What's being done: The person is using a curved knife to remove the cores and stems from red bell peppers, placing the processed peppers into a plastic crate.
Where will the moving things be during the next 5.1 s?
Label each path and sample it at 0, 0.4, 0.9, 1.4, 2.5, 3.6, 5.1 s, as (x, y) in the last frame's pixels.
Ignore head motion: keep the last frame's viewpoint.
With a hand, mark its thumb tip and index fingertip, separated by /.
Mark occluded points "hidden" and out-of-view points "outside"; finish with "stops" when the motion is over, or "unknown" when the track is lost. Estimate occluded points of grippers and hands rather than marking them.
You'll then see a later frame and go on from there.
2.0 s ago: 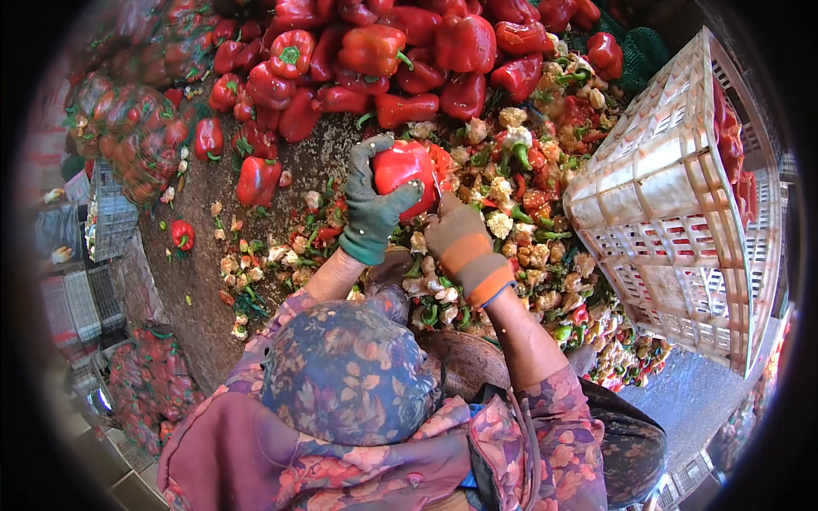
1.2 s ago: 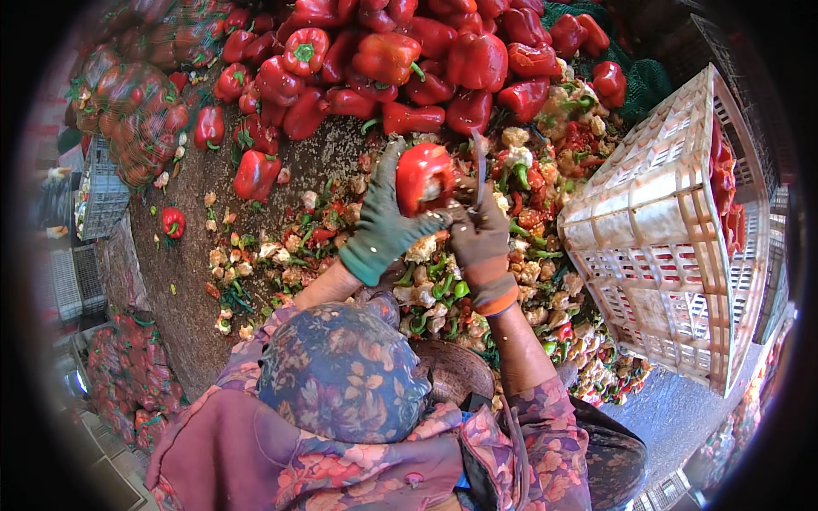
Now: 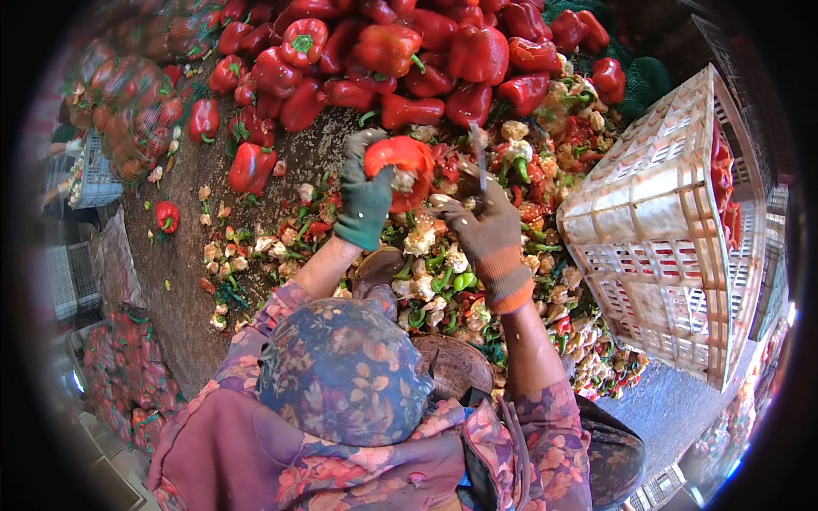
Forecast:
curved knife: (481, 164) (513, 165) (633, 163) (576, 157) hidden (525, 157) (445, 177)
red bell pepper: (399, 172) (420, 174) (426, 137) (426, 153) (443, 163) (442, 163) hidden
left hand: (389, 167)/(380, 138) (390, 134)/(403, 134) (419, 121)/(441, 115) (414, 137)/(442, 134) (430, 144)/(452, 139) (438, 155)/(439, 132) (394, 195)/(368, 120)
right hand: (449, 197)/(467, 166) (441, 207)/(470, 165) (561, 200)/(576, 158) (526, 191)/(535, 168) (636, 203)/(659, 198) (486, 191)/(501, 170) (439, 208)/(436, 208)

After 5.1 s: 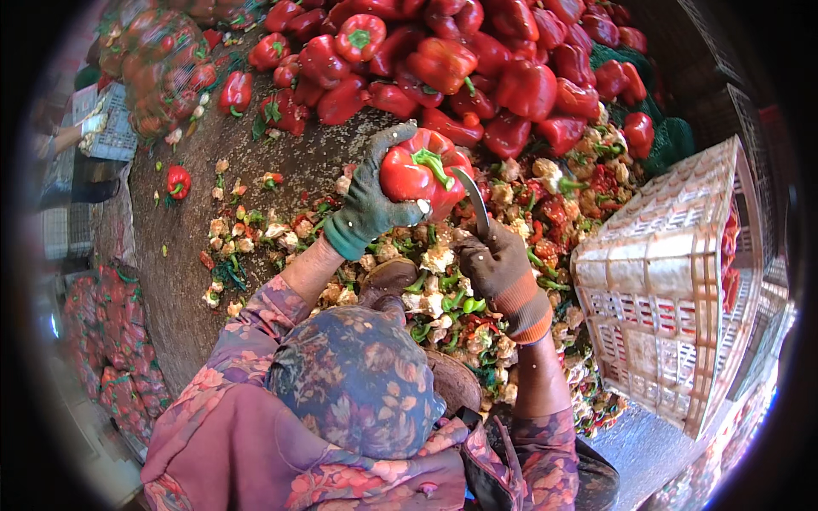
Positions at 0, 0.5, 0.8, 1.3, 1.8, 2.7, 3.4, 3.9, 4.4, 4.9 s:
curved knife: (477, 204) (471, 238) (492, 217) (534, 171) (527, 176) (566, 182) (509, 186) hidden hidden hidden
large red bell pepper: (423, 175) (437, 159) (445, 183) (459, 201) (489, 205) (506, 209) (468, 242) (481, 237) hidden hidden
left hand: (431, 214)/(417, 134) (404, 152)/(418, 126) (406, 173)/(428, 158) (433, 155)/(459, 133) (481, 203)/(486, 153) (499, 186)/(523, 166) (475, 221)/(495, 213) (481, 209)/(494, 187) (246, 200)/(241, 197) (189, 197)/(182, 196)
right hand: (466, 233)/(462, 232) (463, 251)/(467, 233) (446, 215)/(485, 166) (486, 217)/(524, 168) (488, 221)/(535, 171) (557, 240)/(611, 166) (494, 223)/(518, 189) (501, 247)/(500, 225) (609, 189)/(620, 151) (597, 174)/(588, 174)

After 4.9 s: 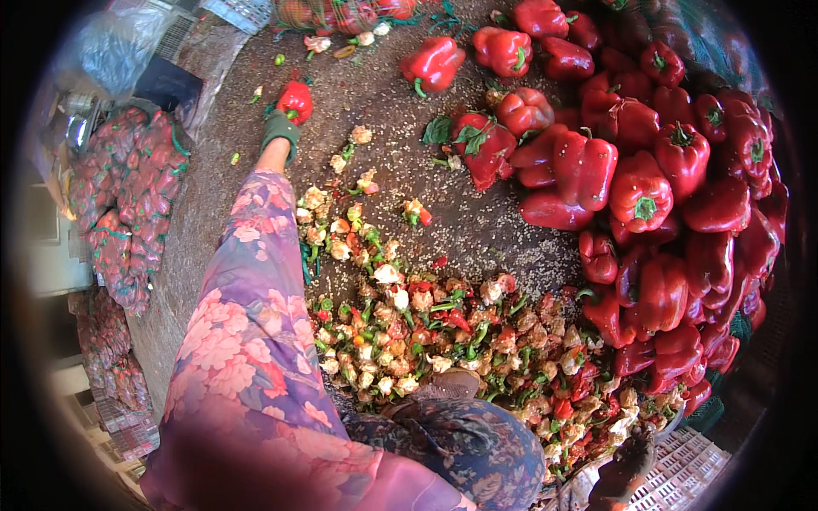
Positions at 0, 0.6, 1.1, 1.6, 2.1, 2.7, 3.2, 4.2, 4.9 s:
curved knife: hidden (633, 369) (609, 407) (570, 432) (617, 445) (625, 461) (614, 451) (593, 430) hidden
red bell pepper with green stem: (294, 102) (363, 176) (597, 470) (584, 487) (597, 507) (586, 500) outside (562, 470) outside
left hand: (291, 122)/(284, 114) (348, 181)/(343, 169) (581, 437)/(613, 349) (558, 448)/(611, 395) (592, 456)/(644, 397) (593, 445)/(615, 422) (647, 406)/(651, 407) (569, 426)/(565, 428) (638, 329)/(687, 310)
right hand: (650, 432)/(647, 424) (603, 381)/(604, 366) (590, 408)/(597, 377) (543, 444)/(541, 433) (586, 451)/(597, 421) (595, 466)/(604, 434) outside (555, 428)/(593, 422) outside

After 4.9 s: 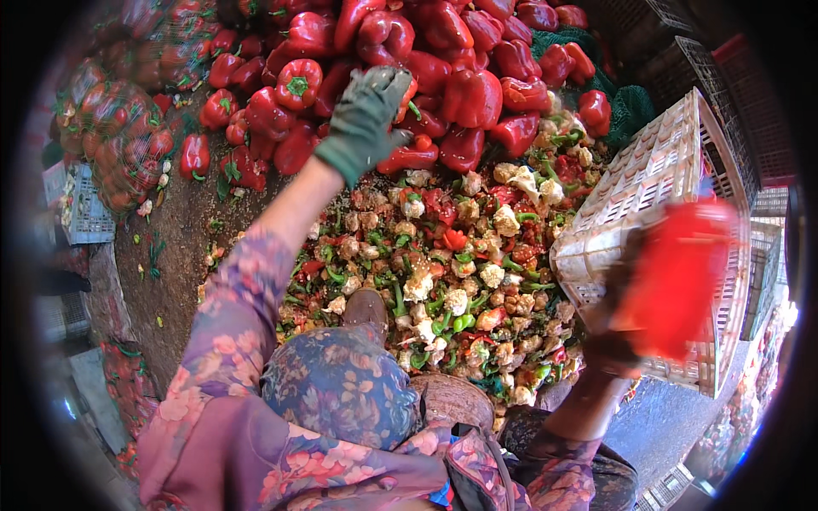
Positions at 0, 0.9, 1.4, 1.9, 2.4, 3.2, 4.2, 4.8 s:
curved knife: hidden (411, 272) (498, 202) (530, 201) (529, 204) (528, 207) (490, 238) (447, 230)
orange-red bell pepper: (394, 95) (463, 216) (448, 238) (476, 225) (457, 232) (441, 260) (437, 258) hidden
left hand: (411, 132)/(410, 76) (473, 229)/(469, 162) (444, 229)/(461, 188) (471, 221)/(468, 173) (458, 198)/(469, 179) (442, 216)/(464, 223) (408, 203)/(420, 202) (352, 247)/(331, 221)
right hand: (683, 268)/(668, 218) (418, 304)/(424, 300) (457, 252)/(476, 191) (486, 239)/(504, 203) (610, 235)/(662, 193) (526, 229)/(533, 197) (456, 265)/(478, 217) (526, 239)/(515, 221)

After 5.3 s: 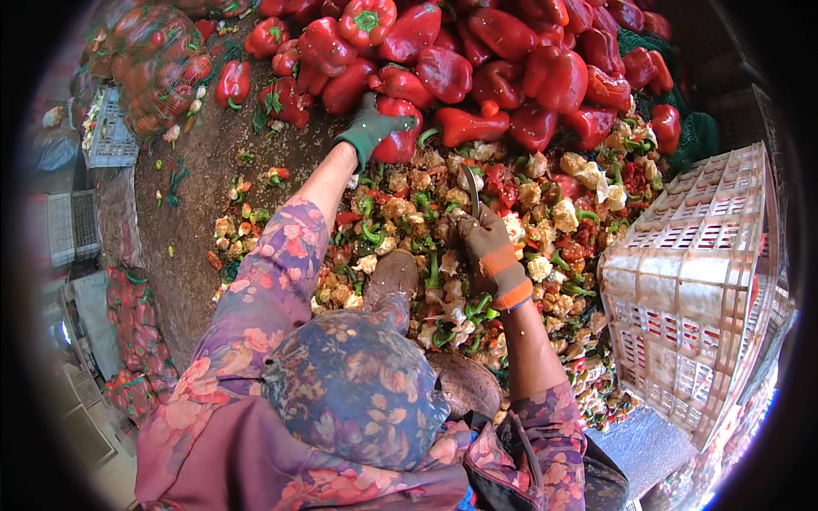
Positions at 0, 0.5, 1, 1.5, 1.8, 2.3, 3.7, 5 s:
curved knife: (473, 194) (463, 165) (577, 174) (680, 264) (634, 229) (567, 188) (558, 186) (578, 181)
dark red bell pepper: (396, 129) (430, 158) (510, 212) (538, 189) (550, 199) (531, 264) hidden hidden
long red bell pepper: (472, 125) (472, 125) (472, 125) (472, 125) (472, 125) (472, 125) (465, 121) (519, 209)
left hand: (409, 122)/(377, 89) (439, 181)/(428, 124) (476, 192)/(501, 143) (486, 121)/(525, 131) (525, 124)/(557, 147) (520, 245)/(543, 204) (442, 117)/(433, 112) (507, 202)/(520, 156)
right hand: (457, 215)/(451, 208) (443, 194)/(437, 194) (528, 215)/(529, 182) (585, 292)/(636, 250) unknown

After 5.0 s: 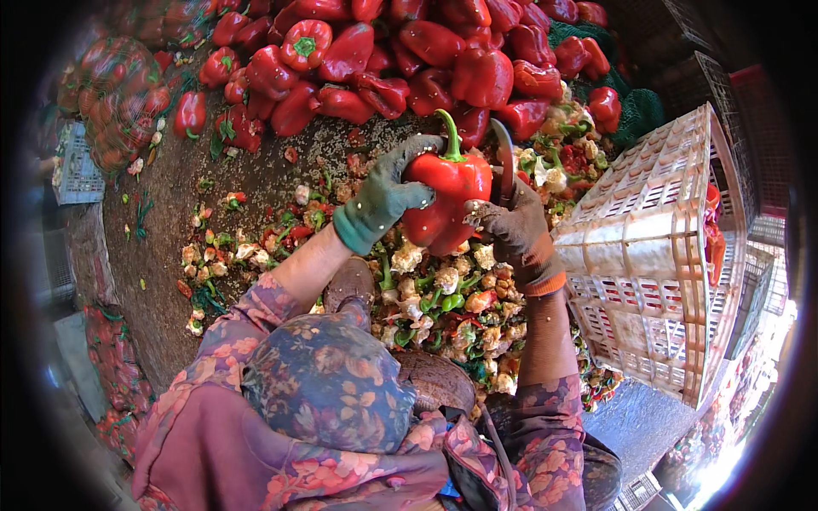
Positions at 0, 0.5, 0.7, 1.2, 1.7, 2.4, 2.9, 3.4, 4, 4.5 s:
curved knife: (506, 166) (528, 184) (559, 183) (519, 198) (473, 217) (476, 210) (500, 178) (531, 201) (593, 200) (469, 198)
long red bell pepper: (446, 198) (458, 212) (482, 209) (439, 184) (443, 247) (438, 255) (436, 250) (485, 216) hidden hidden
blocky red bell pepper: (482, 77) (482, 77) (482, 77) (482, 77) (482, 77) (482, 77) (482, 77) (482, 77) (495, 83) (439, 187)
left hand: (438, 195)/(447, 152) (447, 166)/(463, 154) (486, 184)/(480, 151) (438, 140)/(456, 138) (441, 174)/(477, 193) (456, 198)/(476, 196) (438, 199)/(453, 206) (481, 144)/(502, 131) (465, 102)/(483, 93) (445, 190)/(434, 145)
right hand: (469, 206)/(469, 175) (480, 210)/(485, 194) (498, 208)/(507, 198) (747, 271)/(753, 271) (464, 229)/(486, 201) (458, 234)/(478, 179) (476, 203)/(487, 191) (497, 239)/(478, 214) (576, 223)/(562, 208) (450, 224)/(452, 215)

